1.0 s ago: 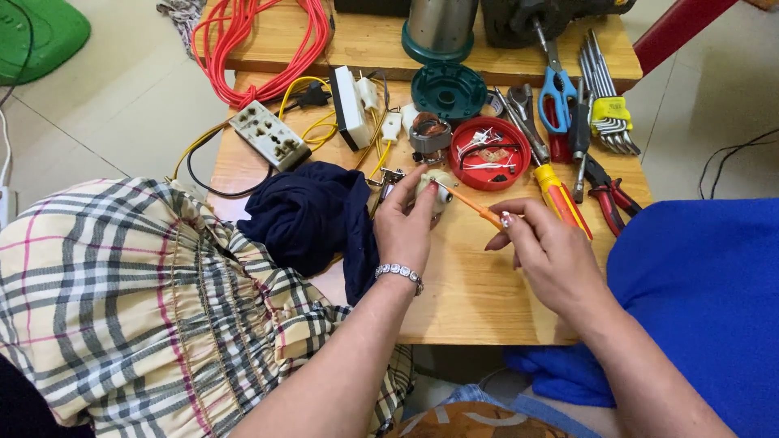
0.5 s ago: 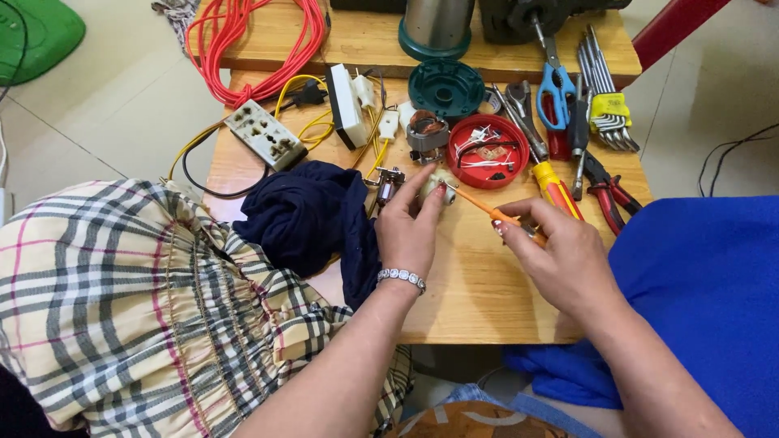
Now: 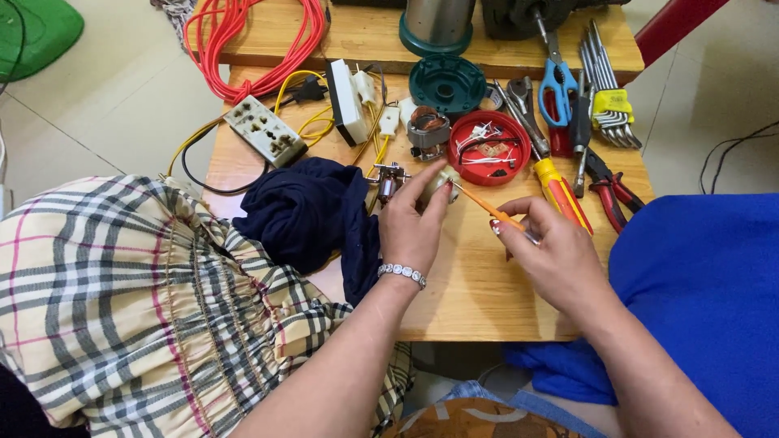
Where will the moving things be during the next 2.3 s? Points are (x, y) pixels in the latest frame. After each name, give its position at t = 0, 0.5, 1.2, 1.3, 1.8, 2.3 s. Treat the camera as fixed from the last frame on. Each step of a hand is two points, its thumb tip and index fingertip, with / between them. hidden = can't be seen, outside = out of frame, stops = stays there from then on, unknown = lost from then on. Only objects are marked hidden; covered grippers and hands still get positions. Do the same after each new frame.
right hand: (501, 231)/(501, 213) (507, 215)/(484, 224) (499, 219)/(477, 225) (496, 226)/(482, 223) (495, 228)/(471, 218) (488, 230)/(479, 209)

